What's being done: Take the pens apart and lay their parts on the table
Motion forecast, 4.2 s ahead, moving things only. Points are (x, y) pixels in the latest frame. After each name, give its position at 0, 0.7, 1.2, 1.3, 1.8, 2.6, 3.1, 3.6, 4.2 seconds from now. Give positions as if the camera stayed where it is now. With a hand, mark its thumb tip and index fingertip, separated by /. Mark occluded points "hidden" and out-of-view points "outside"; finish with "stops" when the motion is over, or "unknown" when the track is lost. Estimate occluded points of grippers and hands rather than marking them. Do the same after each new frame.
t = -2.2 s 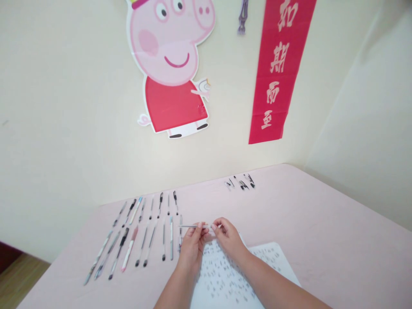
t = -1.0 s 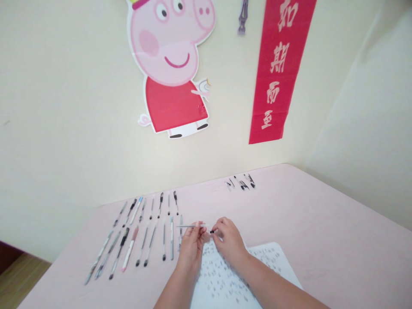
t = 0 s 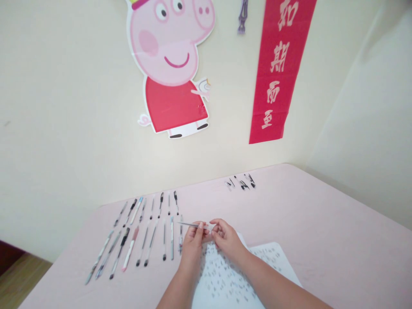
clear gel pen barrel: (194, 226) (197, 226) (203, 221) (204, 222) (198, 224) (187, 224) (199, 227) (209, 227) (213, 233)
black ink refill: hidden hidden hidden hidden hidden (209, 228) (215, 219) (209, 218) (213, 219)
left hand: (204, 224)/(205, 225) (207, 228)/(205, 230) (210, 230)/(210, 229) (210, 230)/(210, 230) (205, 226)/(203, 228) (188, 221)/(191, 228) (205, 225)/(206, 228) (207, 225)/(210, 232) (224, 246)/(222, 261)
right hand: (212, 233)/(210, 226) (206, 236)/(208, 235) (208, 237)/(206, 238) (209, 239)/(206, 238) (210, 240)/(206, 240) (226, 231)/(223, 233) (227, 223)/(223, 224) (214, 230)/(208, 226) (226, 236)/(219, 236)

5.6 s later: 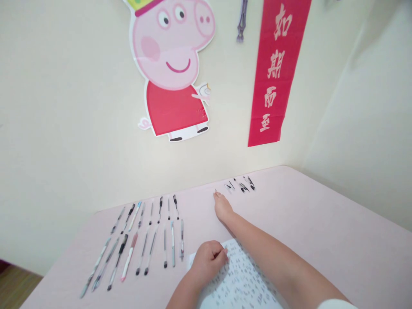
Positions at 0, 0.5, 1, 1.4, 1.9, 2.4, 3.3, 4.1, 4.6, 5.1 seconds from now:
grey retractable pen: (182, 239) (182, 239) (182, 239) (182, 239) (182, 239) (182, 239) hidden (206, 219) (198, 223) (198, 223)
left hand: (225, 249)/(226, 265) (225, 249)/(226, 265) (225, 250)/(225, 265) (224, 250)/(225, 265) (224, 256)/(222, 268) (223, 255)/(220, 266) (182, 233)/(182, 228) (204, 224)/(206, 221) (199, 222)/(196, 223) (187, 220)/(190, 215)
right hand: (218, 201)/(213, 194) (220, 193)/(217, 186) (219, 194)/(216, 187) (219, 224)/(208, 212) (221, 232)/(220, 235) (223, 236)/(221, 236) (203, 235)/(204, 235) (215, 223)/(209, 223) (213, 221)/(211, 234) (212, 221)/(211, 234)

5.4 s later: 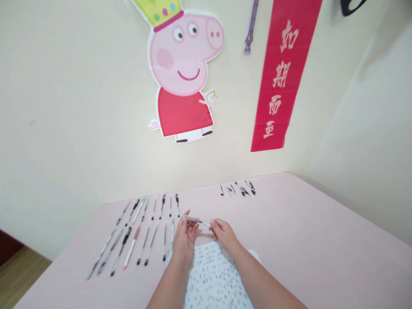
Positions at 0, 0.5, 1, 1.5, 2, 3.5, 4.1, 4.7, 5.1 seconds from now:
right hand: (211, 219)/(210, 231) (211, 219)/(211, 232) (211, 220)/(211, 232) (210, 223)/(210, 230) (210, 224)/(212, 228) (215, 217)/(211, 220) stops

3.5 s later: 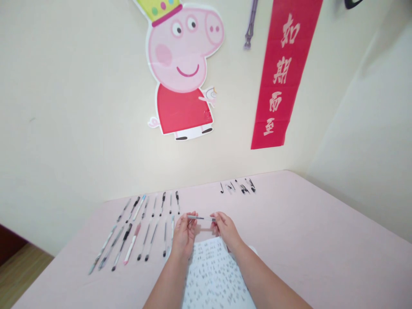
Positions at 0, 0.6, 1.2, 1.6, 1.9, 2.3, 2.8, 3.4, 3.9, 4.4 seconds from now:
right hand: (214, 214)/(210, 217) (212, 216)/(211, 216) (211, 218)/(211, 215) (213, 215)/(210, 217) (212, 217)/(211, 215) (213, 218)/(212, 214) (221, 214)/(218, 210) (222, 214)/(220, 212) (220, 222)/(215, 220) (211, 221)/(207, 217)

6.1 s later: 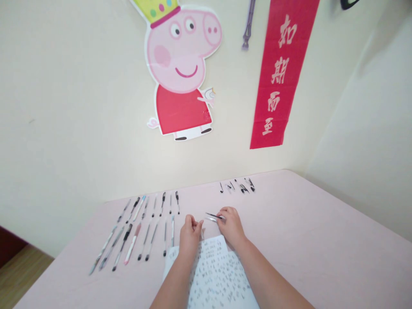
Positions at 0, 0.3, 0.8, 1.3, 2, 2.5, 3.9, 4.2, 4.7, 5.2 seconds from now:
grey retractable pen: (196, 224) (198, 225) (199, 222) (198, 223) (203, 223) (203, 227) (204, 227) (204, 228) (207, 225) (205, 224)
left hand: (202, 221)/(196, 225) (202, 222)/(200, 230) (201, 223)/(200, 225) (198, 226)/(200, 223) (201, 229)/(206, 222) (202, 229)/(207, 226) (203, 230)/(206, 227) (203, 230)/(204, 221) (200, 232)/(205, 218) (200, 229)/(204, 223)
right hand: (220, 219)/(216, 217) (218, 221)/(216, 221) (216, 220)/(213, 220) (217, 221)/(210, 219) (220, 218)/(213, 216) (219, 218)/(213, 217) (214, 226)/(211, 227) (214, 226)/(211, 225) (218, 220)/(212, 214) (212, 226)/(208, 216)

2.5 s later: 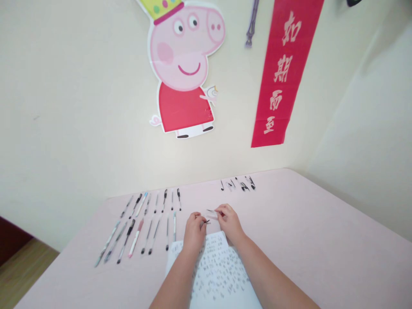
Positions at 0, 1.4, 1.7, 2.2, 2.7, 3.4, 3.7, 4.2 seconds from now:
white pen barrel section: (214, 212) (213, 219) (212, 218) (213, 218) (213, 219) (213, 221) (214, 222) hidden
thin black pen refill: (213, 211) (212, 211) (212, 211) (214, 211) (211, 210) (208, 212) (207, 211) (205, 208)
left hand: (203, 224)/(208, 222) (204, 226)/(207, 223) (204, 226)/(205, 217) (202, 228)/(206, 214) (201, 225)/(205, 219) (200, 226)/(203, 225) stops
right hand: (219, 214)/(214, 213) (214, 222)/(212, 223) (215, 222)/(212, 221) (219, 216)/(213, 210) (213, 222)/(209, 212) (212, 225)/(208, 213) (211, 229)/(205, 215) (211, 221)/(202, 216)

